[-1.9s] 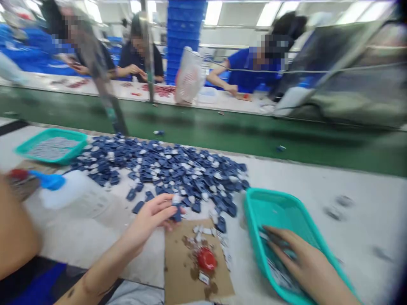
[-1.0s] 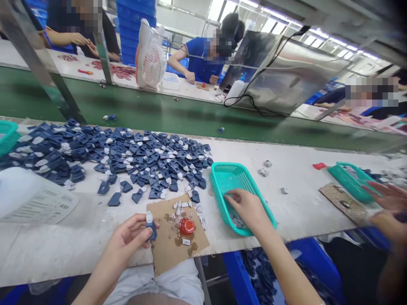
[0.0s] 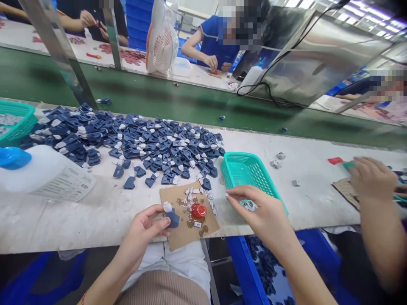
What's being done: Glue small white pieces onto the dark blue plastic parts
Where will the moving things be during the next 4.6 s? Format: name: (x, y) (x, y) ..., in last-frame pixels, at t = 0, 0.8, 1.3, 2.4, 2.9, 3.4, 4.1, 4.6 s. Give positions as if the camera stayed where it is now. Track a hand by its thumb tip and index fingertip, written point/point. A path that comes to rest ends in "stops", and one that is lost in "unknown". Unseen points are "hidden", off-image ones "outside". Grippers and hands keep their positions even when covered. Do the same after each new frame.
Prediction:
dark blue plastic part with white tip: (171, 216) (161, 219) (166, 224) (171, 238) (173, 247) (185, 259) (201, 232) (205, 226)
small white plastic piece: (227, 196) (199, 208) (207, 210) (180, 238) (182, 247) (193, 242) (207, 236) (216, 228)
left hand: (172, 215)/(171, 212) (173, 216)/(175, 213) (173, 220)/(179, 192) (180, 245)/(191, 209) (180, 255)/(196, 228) (197, 273)/(212, 232) (198, 243)/(207, 229) (197, 234)/(217, 229)
right hand: (232, 195)/(228, 194) (202, 209)/(199, 214) (208, 210)/(206, 207) (181, 237)/(179, 240) (183, 246)/(180, 246) (192, 227)/(173, 226) (213, 214)/(189, 215) (238, 209)/(189, 205)

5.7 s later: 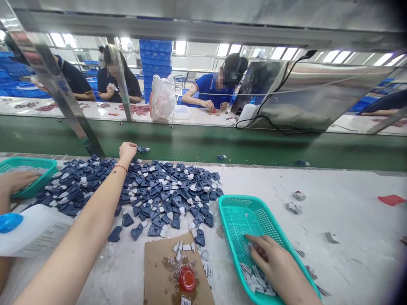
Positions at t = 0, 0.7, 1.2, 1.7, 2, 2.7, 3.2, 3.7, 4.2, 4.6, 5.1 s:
dark blue plastic part with white tip: (135, 149) (121, 153) (107, 157) (107, 157) hidden hidden hidden hidden hidden hidden hidden
dark blue plastic part with white tip: (144, 150) (147, 147) (154, 196) (127, 282) (120, 283) hidden hidden hidden hidden hidden hidden
dark blue plastic part with white tip: (222, 157) (222, 157) (222, 157) (222, 157) (222, 157) (222, 157) (177, 148) (149, 206) (145, 286) (154, 291) outside
small white plastic piece: hidden hidden hidden hidden hidden hidden (237, 253) (183, 278) (181, 277) (180, 278) outside
left hand: (139, 147)/(135, 146) (144, 146)/(142, 144) (163, 175)/(165, 170) (136, 273)/(141, 257) (133, 271)/(137, 257) (174, 166)/(176, 164) (179, 153)/(177, 152) (157, 209)/(159, 199) (151, 294)/(150, 280) (160, 299)/(160, 281) outside/(158, 293)
right hand: (250, 243)/(242, 239) (256, 254)/(251, 257) (251, 250)/(247, 251) (251, 247)/(247, 249) (250, 243)/(246, 245) (250, 246)/(247, 251) (241, 254)/(239, 256) (188, 278)/(186, 287) (186, 275)/(184, 287) (181, 280)/(181, 285) outside

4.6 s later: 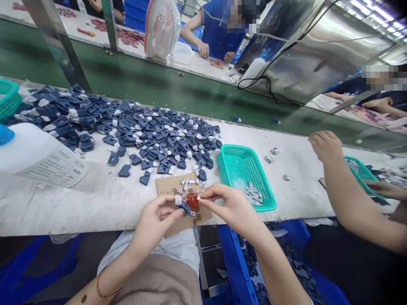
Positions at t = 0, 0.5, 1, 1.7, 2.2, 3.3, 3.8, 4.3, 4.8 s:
dark blue plastic part with white tip: (182, 204) (188, 209) (186, 214) (188, 215) (191, 174) (119, 91) stops
dark blue plastic part with white tip: (237, 119) (237, 119) (237, 119) (237, 119) (237, 119) (237, 119) (256, 71) (231, 105) (173, 192)
small white plastic piece: (199, 197) (196, 211) (193, 217) hidden hidden hidden hidden hidden hidden
left hand: (186, 209)/(181, 200) (191, 213)/(186, 205) (190, 220)/(188, 212) (196, 221)/(192, 213) (204, 173)/(207, 168) (187, 100)/(185, 97) (199, 102)/(196, 102) (215, 117)/(207, 116) (176, 189)/(172, 185)
right hand: (200, 198)/(200, 201) (196, 214)/(197, 210) (193, 219)/(194, 221) (194, 202)/(181, 202) (243, 187)/(222, 181) (245, 173)/(239, 177) (247, 179)/(240, 179) (243, 180)/(240, 183) (241, 178)/(239, 180)

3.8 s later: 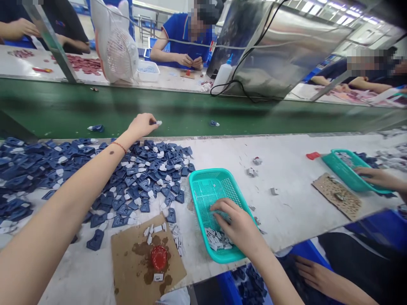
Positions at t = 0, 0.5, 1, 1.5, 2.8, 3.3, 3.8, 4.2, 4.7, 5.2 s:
dark blue plastic part with white tip: (155, 123) (111, 187) (97, 282) (101, 304) outside outside outside outside (126, 267) (112, 149)
small white plastic piece: hidden hidden (206, 216) (151, 261) outside outside (124, 299) (128, 283) (132, 266) hidden
left hand: (157, 126)/(156, 126) (144, 166)/(141, 160) (107, 270)/(113, 253) (109, 302)/(110, 284) outside/(120, 296) outside outside outside/(123, 302) (135, 273)/(134, 261) (114, 150)/(116, 146)
right hand: (218, 211)/(211, 211) (214, 212)/(212, 216) (206, 217)/(208, 217) (154, 261)/(152, 271) outside outside outside/(104, 296) (123, 294)/(115, 290) (204, 232)/(198, 223) (213, 225)/(203, 219)

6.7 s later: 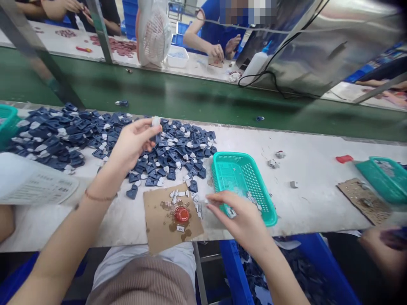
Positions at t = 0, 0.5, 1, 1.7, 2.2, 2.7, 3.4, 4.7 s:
dark blue plastic part with white tip: (156, 129) (153, 212) (164, 219) (173, 219) (177, 223) (177, 226) (173, 226) (152, 113)
small white plastic piece: (207, 201) (179, 214) (179, 216) (182, 223) (169, 237) (169, 243) hidden hidden
left hand: (162, 127)/(161, 123) (148, 218)/(146, 210) (157, 226)/(157, 218) (164, 232)/(162, 219) (167, 240)/(165, 226) (167, 245)/(164, 233) (170, 244)/(171, 232) (158, 108)/(157, 107)
right hand: (211, 202)/(207, 200) (183, 213)/(180, 217) (182, 213)/(181, 221) (181, 223)/(184, 220) (169, 239)/(171, 233) (169, 239)/(169, 234) (166, 227)/(157, 220) (245, 188)/(237, 188)

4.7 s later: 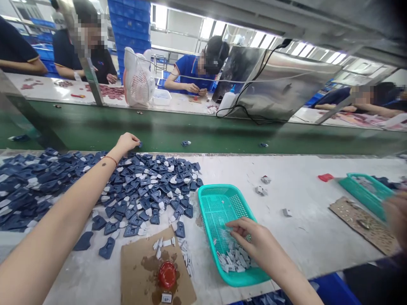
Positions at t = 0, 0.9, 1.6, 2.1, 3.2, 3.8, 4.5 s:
dark blue plastic part with white tip: (138, 145) (110, 140) (110, 140) (110, 140) (110, 140) (110, 140) hidden
dark blue plastic part with white tip: (186, 143) (183, 139) (139, 249) outside outside outside outside
small white plastic piece: hidden hidden hidden hidden (160, 272) outside outside
left hand: (140, 144)/(139, 144) (177, 144)/(176, 142) (157, 214)/(158, 200) (121, 288)/(124, 270) outside/(121, 296) outside outside
right hand: (231, 227)/(224, 226) (227, 222)/(217, 227) (220, 230)/(215, 233) (215, 234)/(214, 234) (163, 273)/(161, 287) outside outside

